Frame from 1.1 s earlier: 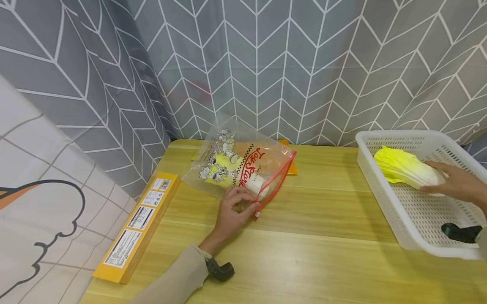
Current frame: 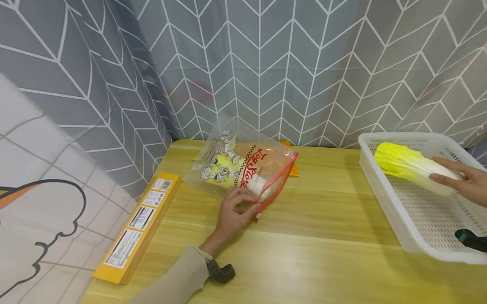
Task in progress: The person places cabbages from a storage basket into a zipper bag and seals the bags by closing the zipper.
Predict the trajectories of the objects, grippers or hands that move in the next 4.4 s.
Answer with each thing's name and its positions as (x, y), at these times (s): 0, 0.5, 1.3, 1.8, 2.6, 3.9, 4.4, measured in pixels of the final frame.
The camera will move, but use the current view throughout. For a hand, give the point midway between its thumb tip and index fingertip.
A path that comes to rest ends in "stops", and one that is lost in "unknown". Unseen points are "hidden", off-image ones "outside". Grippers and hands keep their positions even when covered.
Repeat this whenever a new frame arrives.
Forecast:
yellow and white napa cabbage: (415, 167) (427, 155) (384, 138) (346, 137) (307, 153) (301, 181) (298, 191)
left hand: (257, 205) (257, 206) (255, 203) (252, 200) (249, 197) (247, 196) (245, 195)
right hand: (438, 163) (449, 151) (405, 140) (366, 139) (327, 154) (323, 177) (315, 186)

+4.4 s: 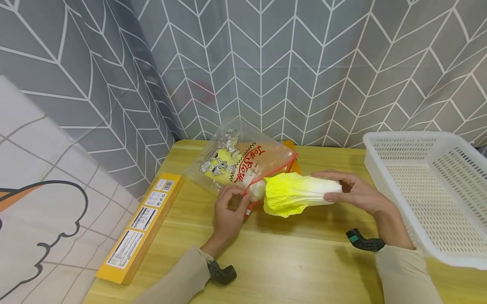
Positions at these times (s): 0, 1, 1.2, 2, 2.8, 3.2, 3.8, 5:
yellow and white napa cabbage: (300, 193) (294, 171) (289, 167) (279, 170) (277, 170) (278, 165) (274, 167) (269, 159)
clear Toy Story zipper bag with red seal: (240, 161) (236, 161) (236, 160) (233, 159) (233, 161) (235, 160) (233, 158) (232, 154)
right hand: (318, 187) (311, 163) (309, 163) (298, 173) (292, 175) (297, 164) (289, 173) (291, 170)

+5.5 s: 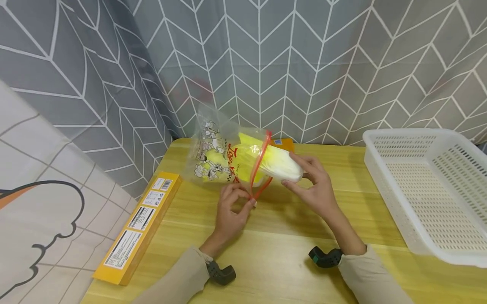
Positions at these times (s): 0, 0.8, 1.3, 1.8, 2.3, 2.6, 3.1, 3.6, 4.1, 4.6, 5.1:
yellow and white napa cabbage: (266, 158) (270, 149) (262, 147) (259, 147) (262, 148) (262, 146) (261, 151) (263, 154) stops
clear Toy Story zipper bag with red seal: (228, 154) (239, 149) (241, 151) (243, 152) (247, 152) (247, 152) (246, 156) (247, 159) stops
yellow and white napa cabbage: (232, 168) (239, 168) (237, 169) (239, 170) (241, 169) (241, 170) (240, 173) stops
left hand: (252, 201) (254, 203) (255, 206) (255, 207) (254, 205) (254, 207) (253, 207) (255, 206) (258, 207) (251, 198) (240, 195)
right hand: (286, 169) (293, 163) (283, 162) (277, 160) (281, 161) (281, 162) (277, 171) (279, 179) (288, 182) (286, 186) (286, 187)

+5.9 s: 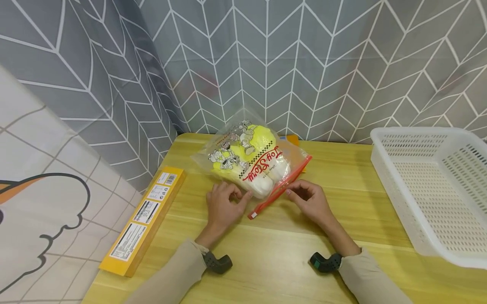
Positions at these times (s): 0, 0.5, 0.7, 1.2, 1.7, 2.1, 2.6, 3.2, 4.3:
clear Toy Story zipper bag with red seal: (253, 157) (253, 157) (253, 157) (253, 158) (255, 164) (257, 167) (258, 169) (263, 169) (264, 170)
yellow and white napa cabbage: (244, 173) (244, 173) (244, 173) (244, 174) (251, 180) (258, 186) (259, 187) (269, 186) (272, 186)
left hand: (244, 198) (243, 193) (241, 188) (240, 185) (236, 183) (238, 181) (239, 181) (242, 182) (243, 185)
right hand: (285, 192) (283, 193) (281, 192) (272, 196) (289, 189) (299, 183) (299, 179) (309, 171) (304, 197)

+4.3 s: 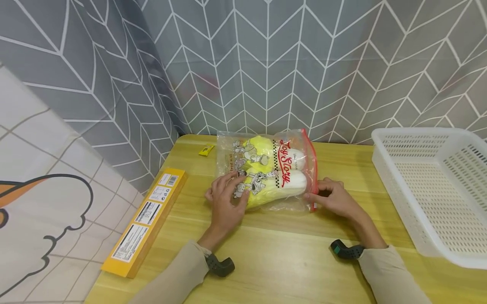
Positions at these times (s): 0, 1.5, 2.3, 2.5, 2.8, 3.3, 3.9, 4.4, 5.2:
yellow and white napa cabbage: (274, 153) (266, 168) (278, 176) (279, 178) (280, 182) (275, 196) (271, 201) (272, 202) (270, 196)
clear Toy Story zipper bag with red seal: (266, 171) (286, 180) (298, 191) (300, 194) (300, 199) (296, 210) (293, 215) (293, 215) (291, 202)
yellow and white napa cabbage: (273, 187) (298, 187) (315, 193) (318, 195) (319, 199) (317, 208) (313, 211) (313, 211) (313, 205)
left hand: (245, 185) (246, 186) (241, 185) (239, 184) (236, 183) (241, 184) (244, 183) (247, 176) (244, 159)
right hand: (305, 198) (326, 165) (341, 164) (341, 165) (339, 166) (330, 172) (324, 175) (325, 174) (336, 153)

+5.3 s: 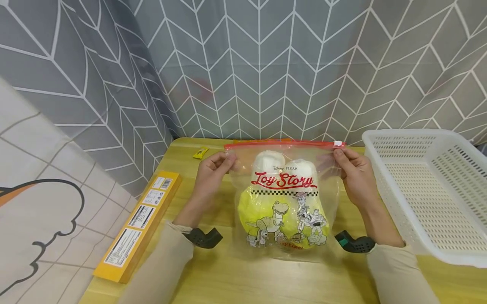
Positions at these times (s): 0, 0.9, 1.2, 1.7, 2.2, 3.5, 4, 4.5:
yellow and white napa cabbage: (263, 195) (259, 189) (258, 191) (257, 192) (256, 194) (256, 179) (257, 177) (257, 184)
clear Toy Story zipper bag with red seal: (284, 199) (279, 182) (278, 183) (276, 184) (274, 186) stops
yellow and white napa cabbage: (305, 202) (299, 197) (299, 199) (298, 200) (296, 202) (301, 213) (299, 214) (297, 216)
left hand: (234, 158) (224, 144) (222, 148) (219, 148) (217, 148) (330, 144) (333, 149) (325, 147)
right hand: (331, 151) (339, 144) (340, 144) (343, 143) (341, 147) (338, 148) stops

